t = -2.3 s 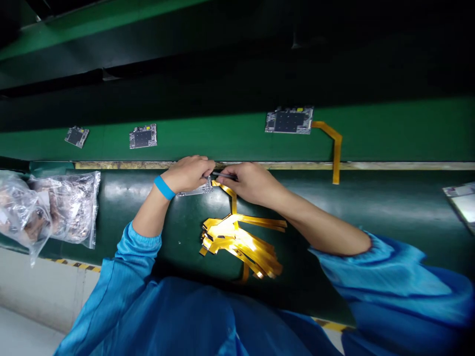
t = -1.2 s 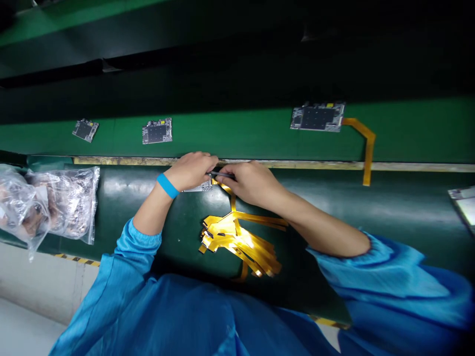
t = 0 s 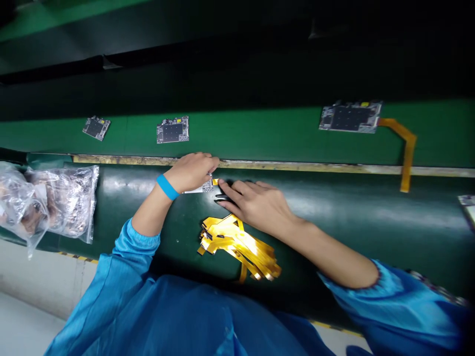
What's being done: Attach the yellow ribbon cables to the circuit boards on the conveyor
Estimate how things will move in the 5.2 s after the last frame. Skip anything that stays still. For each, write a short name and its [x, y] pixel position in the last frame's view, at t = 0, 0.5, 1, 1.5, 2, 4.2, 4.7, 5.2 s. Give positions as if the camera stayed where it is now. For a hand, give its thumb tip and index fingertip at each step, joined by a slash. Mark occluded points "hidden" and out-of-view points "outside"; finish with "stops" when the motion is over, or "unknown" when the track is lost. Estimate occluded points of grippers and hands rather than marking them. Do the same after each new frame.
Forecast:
dark circuit board: [199, 184] [197, 184] [197, 184] [201, 182] [196, 180] [348, 77] stops
dark circuit board: [173, 130] [173, 130] [173, 130] [173, 130] [173, 130] [173, 130] [241, 128] [220, 162]
yellow ribbon cable: [235, 204] [242, 206] [241, 206] [235, 205] [230, 210] [395, 85] [415, 91] [415, 91]
dark tweezers: [224, 199] [219, 197] [219, 197] [229, 194] [235, 191] [393, 106] [267, 114] [257, 140]
left hand: [203, 173]/[209, 174] [200, 173]/[205, 176] [200, 174]/[205, 177] [211, 174]/[211, 172] [196, 180]/[198, 167] [198, 145]/[198, 142] [201, 148]/[200, 144] [218, 150]/[217, 138]
right hand: [220, 200]/[217, 183] [218, 196]/[213, 182] [219, 195]/[214, 182] [224, 193]/[219, 181] [224, 193]/[230, 196] [342, 121]/[348, 124] [243, 141]/[254, 117] [227, 154]/[243, 144]

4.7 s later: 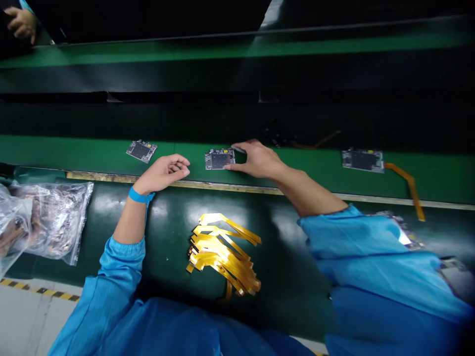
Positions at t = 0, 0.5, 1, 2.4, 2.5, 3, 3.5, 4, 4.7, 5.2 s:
dark circuit board: [220, 159] [206, 183] [184, 196] [192, 195] [191, 195] [192, 195] [190, 194] [187, 193] [184, 193] [183, 194]
yellow ribbon cable: hidden hidden [223, 222] [242, 216] [241, 213] [228, 214] [219, 213] [217, 214] [215, 213] [219, 214]
dark tweezers: [239, 149] [233, 169] [219, 218] [232, 195] [230, 192] [222, 194] [214, 192] [213, 192] [210, 190] [208, 189]
left hand: [189, 172]/[188, 168] [203, 175]/[202, 164] [186, 186]/[187, 192] [185, 194]/[192, 198] [186, 195]/[192, 198] [185, 193]/[187, 197] [184, 197]/[185, 200] [183, 211]/[188, 204] [191, 234]/[194, 209] [191, 231]/[196, 210]
right hand: [223, 168]/[230, 150] [211, 178]/[223, 171] [213, 218]/[208, 219] [215, 203]/[211, 202] [214, 197]/[213, 200] [206, 198]/[211, 205] [206, 197]/[204, 200] [205, 198]/[204, 201] [203, 196]/[203, 200] [201, 193]/[200, 193]

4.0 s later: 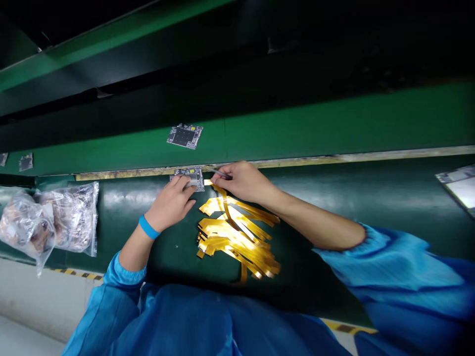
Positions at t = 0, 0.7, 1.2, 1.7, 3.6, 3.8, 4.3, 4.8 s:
dark circuit board: [188, 180] [186, 182] [185, 184] [186, 184] [296, 103] [293, 108] [328, 104] [328, 104]
dark circuit board: [185, 135] [185, 135] [185, 135] [185, 135] [185, 135] [185, 135] [237, 132] [188, 189]
yellow ribbon cable: [224, 198] [221, 202] [227, 205] [229, 209] [362, 122] [338, 143] [381, 127] [381, 127]
dark tweezers: [222, 174] [219, 173] [217, 172] [218, 173] [364, 75] [322, 93] [280, 112] [210, 171]
left hand: [192, 199]/[196, 191] [203, 220]/[204, 195] [203, 217]/[207, 195] [202, 218]/[206, 195] [178, 174]/[179, 174] [177, 174]/[179, 174] [175, 174]/[177, 174] [188, 182]/[186, 171]
right hand: [214, 181]/[213, 185] [211, 180]/[212, 184] [209, 177]/[209, 177] [211, 174]/[209, 176] [325, 81]/[343, 76] [292, 105]/[304, 98] [249, 126]/[264, 119] [201, 178]/[197, 175]

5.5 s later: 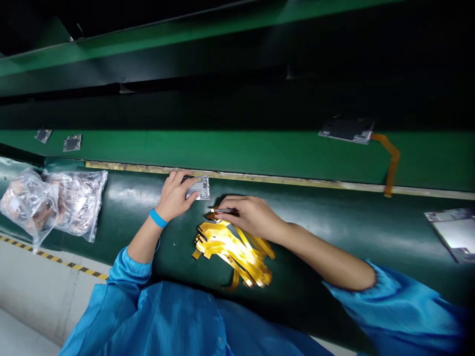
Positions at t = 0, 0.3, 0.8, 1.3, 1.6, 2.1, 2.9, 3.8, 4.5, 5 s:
yellow ribbon cable: [237, 223] [242, 223] [257, 220] [254, 213] [245, 210] [235, 209] [232, 210] [232, 209] [230, 208] [234, 209]
dark tweezers: [226, 211] [227, 210] [244, 200] [242, 192] [230, 187] [225, 184] stops
left hand: [196, 192]/[198, 180] [197, 190]/[200, 184] [199, 189]/[204, 193] [198, 186]/[202, 192] [198, 193]/[203, 192] [195, 208]/[203, 194] [194, 207]/[204, 193] [196, 210]/[205, 194] stops
right hand: [217, 213]/[215, 215] [217, 209]/[216, 213] [226, 204]/[228, 210] [222, 195]/[233, 205] [212, 192]/[219, 198] [214, 188]/[216, 194] [214, 188]/[215, 193] [212, 188]/[215, 194] [212, 188]/[212, 192] [217, 182]/[215, 187]

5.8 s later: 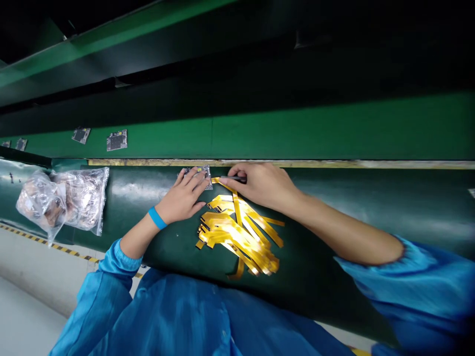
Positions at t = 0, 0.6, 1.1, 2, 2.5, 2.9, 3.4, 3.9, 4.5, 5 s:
dark circuit board: [197, 178] [208, 153] [379, 112] stops
dark circuit board: [117, 140] [117, 140] [117, 140] [135, 139] [180, 163] [204, 181] [204, 181] [205, 178] [202, 179] [200, 179]
yellow ribbon cable: [235, 197] [228, 136] outside stops
yellow ribbon cable: hidden hidden hidden hidden [248, 213] [253, 211] [250, 200] [241, 195] stops
dark tweezers: [235, 178] [251, 127] [256, 161] [219, 199] [224, 203] [239, 191] [243, 177] [235, 172] [232, 172] [231, 172]
left hand: [203, 202]/[211, 180] [180, 177]/[177, 162] [171, 168]/[174, 155] [135, 151]/[136, 126] [176, 173]/[187, 147] [202, 189]/[211, 167] [204, 191]/[212, 183] [205, 191]/[206, 185] [204, 198]/[208, 188] [205, 208]/[213, 191]
right hand: [218, 179]/[226, 179] [230, 134]/[239, 141] [246, 164]/[245, 162] [217, 202]/[216, 203] [216, 205]/[215, 209] [220, 195]/[226, 198] [223, 181]/[229, 187] [222, 178]/[225, 182] stops

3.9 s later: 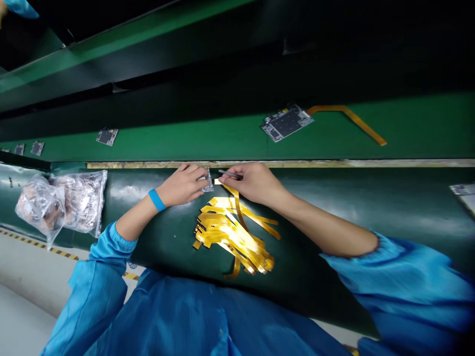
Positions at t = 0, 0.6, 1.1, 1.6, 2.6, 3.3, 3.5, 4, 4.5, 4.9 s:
dark circuit board: [201, 180] [198, 181] [196, 181] [196, 182] [198, 181] [197, 181] [198, 172] [232, 132] [249, 128] [249, 128]
dark circuit board: [107, 136] [107, 136] [107, 136] [107, 136] [107, 136] [107, 136] [107, 136] [107, 136] [146, 134] [150, 134]
yellow ribbon cable: [237, 196] [234, 196] [233, 198] [232, 198] [238, 204] [236, 200] [246, 175] [271, 119] [301, 116] [301, 116]
dark tweezers: [231, 173] [229, 173] [227, 174] [227, 174] [228, 178] [236, 180] [236, 158] [285, 118] [239, 199] [213, 204]
left hand: [203, 192]/[204, 186] [202, 199]/[206, 189] [202, 210]/[210, 192] [200, 214]/[212, 196] [202, 216]/[214, 197] [207, 212]/[209, 188] [194, 197]/[195, 180] [184, 189]/[186, 174] [144, 149]/[151, 126] [145, 145]/[155, 126]
right hand: [219, 179]/[222, 184] [218, 179]/[222, 184] [217, 179]/[221, 184] [218, 179]/[219, 182] [217, 178]/[219, 181] [222, 182]/[235, 190] [222, 161]/[231, 169] [263, 129]/[266, 126] [230, 200]/[222, 200] [212, 211]/[206, 210]

